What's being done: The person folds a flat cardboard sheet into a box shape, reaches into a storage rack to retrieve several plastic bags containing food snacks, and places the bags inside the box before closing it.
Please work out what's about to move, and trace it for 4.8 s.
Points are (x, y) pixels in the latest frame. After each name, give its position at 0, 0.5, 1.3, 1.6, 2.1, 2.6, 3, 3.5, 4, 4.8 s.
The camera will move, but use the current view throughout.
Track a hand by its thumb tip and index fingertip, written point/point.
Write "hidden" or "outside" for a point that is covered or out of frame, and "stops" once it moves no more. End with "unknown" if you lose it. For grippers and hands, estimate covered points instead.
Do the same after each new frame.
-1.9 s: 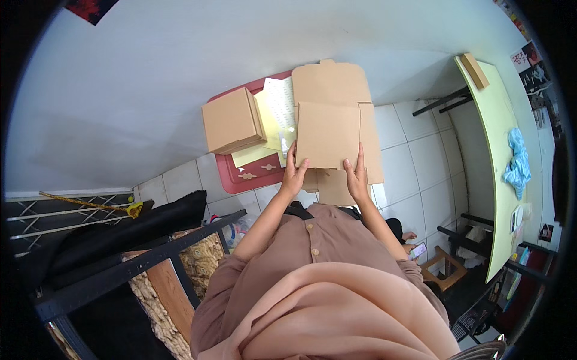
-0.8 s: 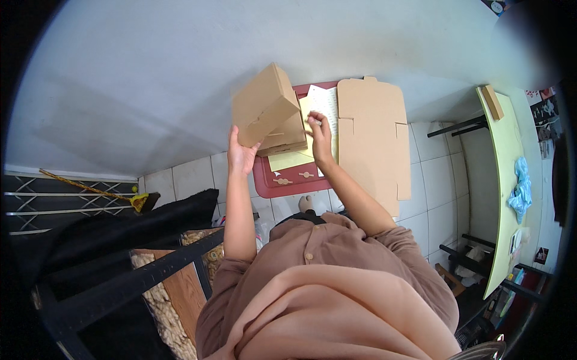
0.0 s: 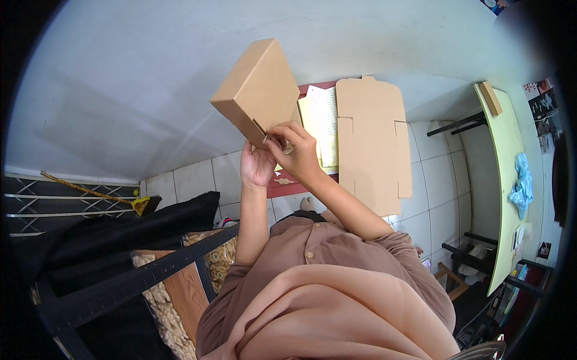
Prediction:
assembled brown cardboard box: (257, 92) (257, 86) (240, 101) (250, 111) (268, 116) stops
left hand: (250, 134)/(262, 124) (250, 133)/(266, 121) (208, 138)/(219, 126) (224, 136)/(222, 127) (243, 136)/(239, 127) (239, 141)/(224, 135) (334, 169)/(322, 164) (334, 171)/(326, 165) (335, 171)/(325, 165) (344, 176)/(334, 165)
right hand: (271, 141)/(272, 131) (274, 144)/(275, 139) (307, 156)/(305, 151) (312, 179)/(311, 176) (359, 182)/(362, 178) (391, 200)/(408, 199) (392, 188)/(406, 182) (389, 189)/(403, 185) (394, 178)/(396, 182) (388, 181)/(394, 181)

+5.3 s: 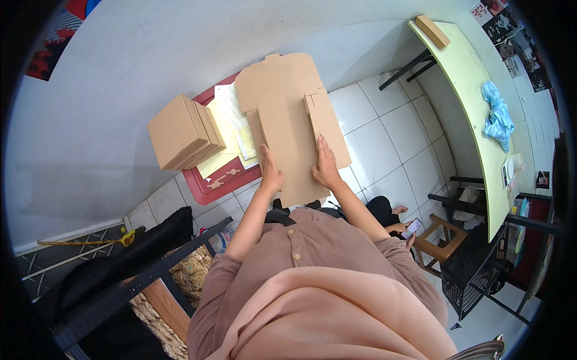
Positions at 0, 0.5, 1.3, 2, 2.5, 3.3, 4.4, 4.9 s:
left hand: (282, 168)/(262, 144) (291, 165)/(274, 141) (284, 150)/(271, 127) (290, 147)/(276, 125) (274, 161)/(259, 152) (266, 177)/(271, 164) (277, 172)/(274, 165) (279, 158)/(261, 143)
right hand: (311, 165)/(321, 137) (295, 166)/(308, 141) (291, 140)/(300, 118) (291, 140)/(301, 115) (319, 147)/(326, 136) (322, 200)/(314, 172) (318, 164)/(320, 157) (309, 147)/(325, 131)

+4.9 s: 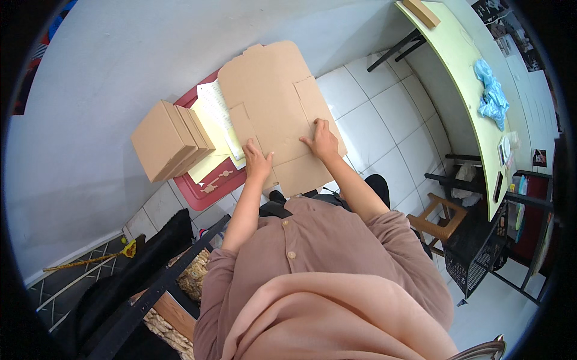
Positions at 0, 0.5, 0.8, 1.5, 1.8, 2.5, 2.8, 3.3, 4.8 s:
left hand: (271, 154)/(250, 140) (265, 153)/(261, 162) (268, 157)/(263, 165) (282, 165)/(281, 156) (286, 165)/(286, 157) (285, 160)/(282, 147) (277, 179)/(271, 163) (208, 190)/(207, 186) (288, 168)/(288, 158)
right hand: (301, 140)/(317, 121) (311, 135)/(314, 143) (310, 139)/(312, 145) (309, 160)/(302, 146) (306, 155)/(302, 148) (303, 163)/(303, 159) (291, 176)/(287, 172) (278, 172)/(274, 165) (304, 163)/(300, 156)

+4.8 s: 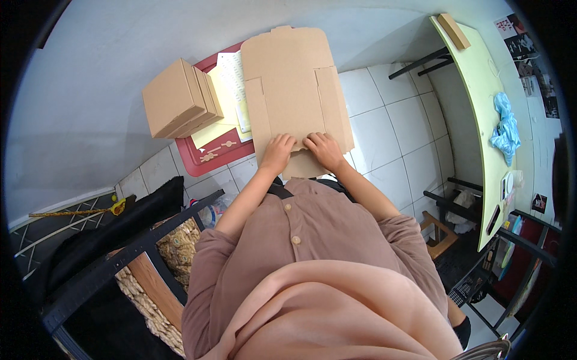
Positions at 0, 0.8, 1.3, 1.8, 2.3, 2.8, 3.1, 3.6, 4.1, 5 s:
left hand: (292, 151)/(294, 141) (274, 145)/(250, 134) (280, 172)/(251, 138) (258, 147)/(249, 141) (261, 144)/(259, 150) (254, 141)/(252, 134) (240, 149)/(245, 137) (264, 161)/(256, 154) (268, 149)/(257, 135) (259, 129)/(250, 125)
right hand: (309, 149)/(307, 141) (325, 143)/(341, 119) (325, 163)/(344, 125) (337, 141)/(338, 140) (336, 136)/(344, 134) (343, 137)/(342, 132) (342, 141)/(340, 131) (343, 135)/(353, 134) (337, 134)/(345, 128) (331, 139)/(345, 116)

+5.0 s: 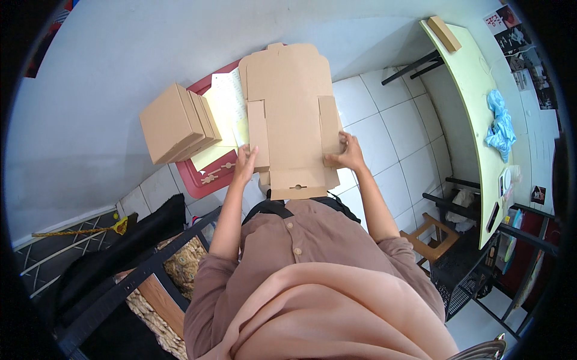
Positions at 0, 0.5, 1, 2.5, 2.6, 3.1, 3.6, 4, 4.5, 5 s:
left hand: (257, 148)/(248, 144) (253, 121)/(243, 99) (251, 122)/(250, 103) (268, 120)/(250, 103) (261, 103)/(242, 94) (258, 95)/(240, 94) (264, 83)/(256, 78) (263, 90)/(251, 84) (286, 100)/(262, 73) (291, 103)/(271, 77)
right hand: (328, 154)/(341, 131) (328, 112)/(334, 96) (329, 112)/(325, 99) (325, 91)/(338, 84) (323, 84)/(337, 77) (310, 86)/(330, 80) (315, 78)/(327, 74) (315, 83)/(322, 73) (280, 78)/(305, 68) (269, 86)/(300, 73)

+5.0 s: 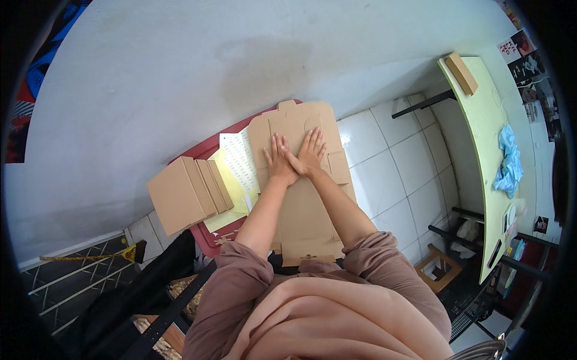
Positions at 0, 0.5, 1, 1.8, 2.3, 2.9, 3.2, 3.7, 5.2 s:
flat die-cut cardboard sheet: (300, 184) (301, 180) (309, 183) (311, 188) (311, 190) (308, 182) (305, 181) (304, 186) (303, 202)
left hand: (304, 165)/(282, 135) (267, 151)/(262, 134) (279, 143)/(270, 128) (279, 150)/(270, 134) (278, 152)/(268, 137) (290, 173)/(277, 153) (317, 208)/(305, 177) (315, 206)/(304, 178) (328, 211)/(330, 186)
right hand: (281, 148)/(313, 130) (333, 138)/(340, 115) (315, 103)/(311, 92) (307, 113)/(308, 109) (308, 128)/(313, 123) (303, 110)/(306, 100) (307, 115)/(298, 100) (311, 137)/(301, 125) (307, 163)/(298, 158)

